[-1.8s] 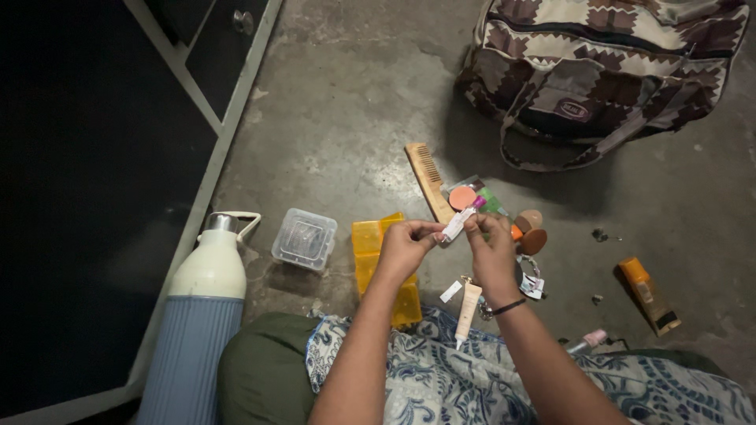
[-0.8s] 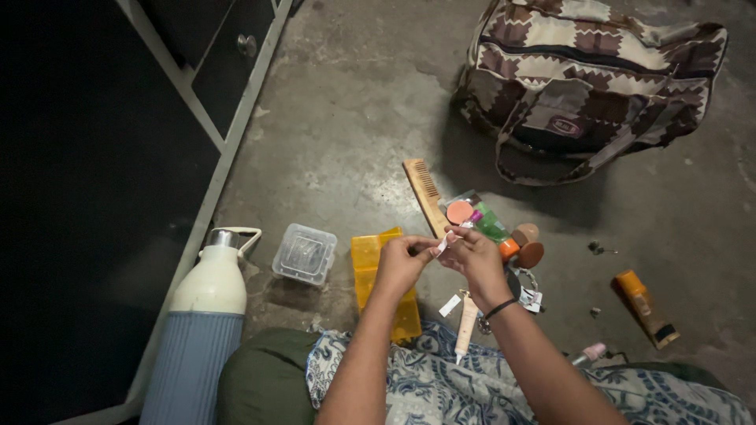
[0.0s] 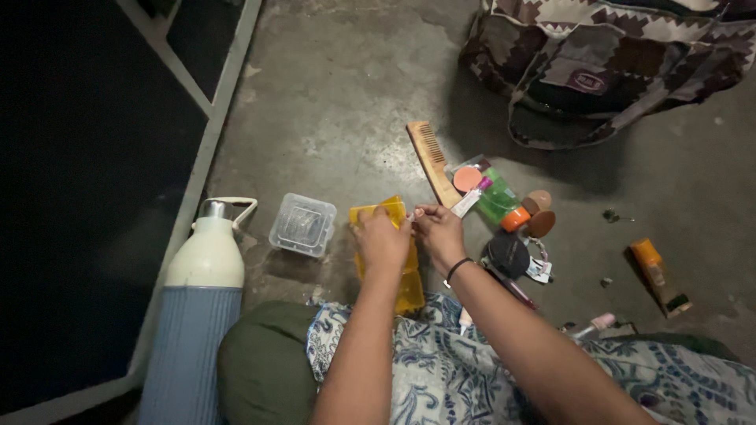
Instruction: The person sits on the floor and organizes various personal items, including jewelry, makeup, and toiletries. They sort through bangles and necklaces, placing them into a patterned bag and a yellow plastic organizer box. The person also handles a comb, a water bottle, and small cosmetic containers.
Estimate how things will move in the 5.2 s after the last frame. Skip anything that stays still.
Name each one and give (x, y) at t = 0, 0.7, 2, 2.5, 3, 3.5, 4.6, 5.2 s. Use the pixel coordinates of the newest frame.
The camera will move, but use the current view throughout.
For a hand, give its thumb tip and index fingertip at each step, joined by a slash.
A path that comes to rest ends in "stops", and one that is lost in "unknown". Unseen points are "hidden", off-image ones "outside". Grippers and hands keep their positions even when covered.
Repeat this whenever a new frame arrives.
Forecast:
yellow plastic organizer box: (387, 256) (388, 259) (390, 264) (410, 266) stops
peach cosmetic tube with white tip: (465, 319) (465, 319) (465, 319) (539, 324) (630, 344) (626, 274) (693, 269) (693, 269)
lip gloss with mint green cap: (513, 290) (513, 290) (513, 290) (513, 290) (513, 290) (513, 290) (498, 279) (558, 250)
left hand: (407, 219)/(382, 210) (401, 219)/(385, 214) (412, 231)/(408, 211) (459, 286)/(462, 273) (565, 340)/(548, 330) (533, 316)/(507, 291) (422, 263)/(422, 254) (428, 269)/(427, 259)
right hand: (418, 211)/(418, 209) (406, 216)/(404, 213) (483, 261)/(480, 249) (496, 325)/(477, 307) (553, 296)/(539, 292) (619, 262)/(620, 251) (514, 299)/(516, 285) (564, 285)/(557, 266)

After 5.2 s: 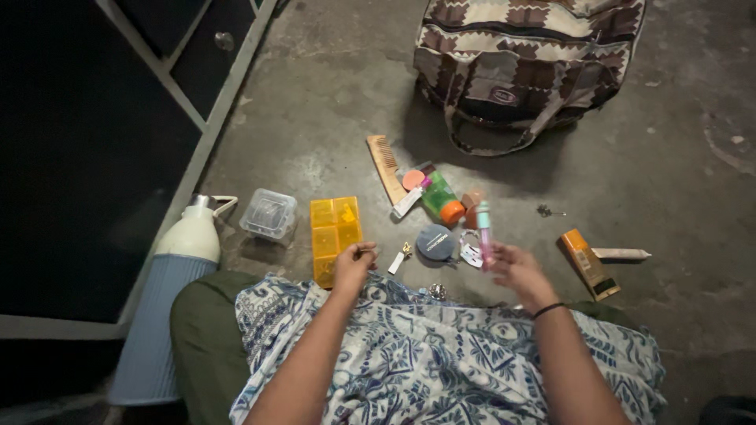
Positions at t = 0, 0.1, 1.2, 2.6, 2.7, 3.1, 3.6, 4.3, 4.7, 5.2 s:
lip gloss with mint green cap: (484, 234) (503, 234) (557, 259) stops
white bead bracelet: (470, 242) (470, 242) (481, 250) (388, 271) (389, 263) (367, 231) hidden hidden hidden hidden
left hand: (373, 253)/(374, 246) (374, 254)/(374, 246) (383, 259)/(384, 251) (361, 234)/(323, 204) (356, 223)/(326, 205) (362, 224)/(331, 207) (350, 222)/(315, 199) stops
right hand: (489, 264)/(488, 249) (505, 263)/(507, 251) (488, 256)/(495, 250) (401, 256)/(389, 256) (398, 248)/(387, 248) (379, 216)/(370, 217) (416, 239)/(408, 226) (402, 269)/(395, 256) (401, 261)/(400, 253) (427, 237)/(417, 229)

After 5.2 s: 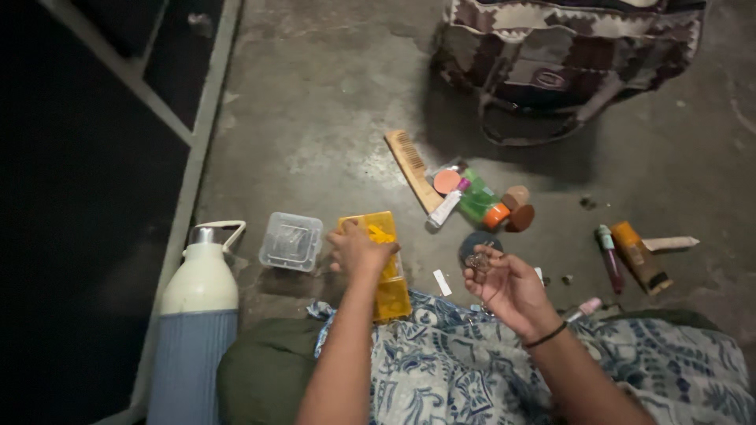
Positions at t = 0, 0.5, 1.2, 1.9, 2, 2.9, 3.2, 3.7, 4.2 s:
yellow plastic organizer box: (376, 267) (373, 267) (378, 267) (374, 270) (374, 270) (375, 271) (376, 273) (404, 258) (400, 261)
white card of black hair clips: (539, 276) (539, 276) (534, 273) (464, 272) (462, 270) hidden hidden hidden hidden
small metallic hair clip: (478, 263) (526, 265) (597, 267) stops
left hand: (397, 248)/(350, 222) (396, 248)/(345, 225) (390, 235)/(350, 217) (447, 261)/(447, 263) (445, 261)/(444, 263) (389, 264)/(334, 228) (389, 264)/(333, 226) (378, 256)/(343, 250) (375, 263)/(368, 263)
right hand: (494, 260)/(478, 250) (584, 270)/(585, 253) (526, 278)/(528, 266) (470, 274)/(463, 255) (468, 273)/(466, 254) (408, 268)/(411, 275) (399, 270)/(404, 275) (431, 244)/(432, 232) (424, 274)/(403, 244)

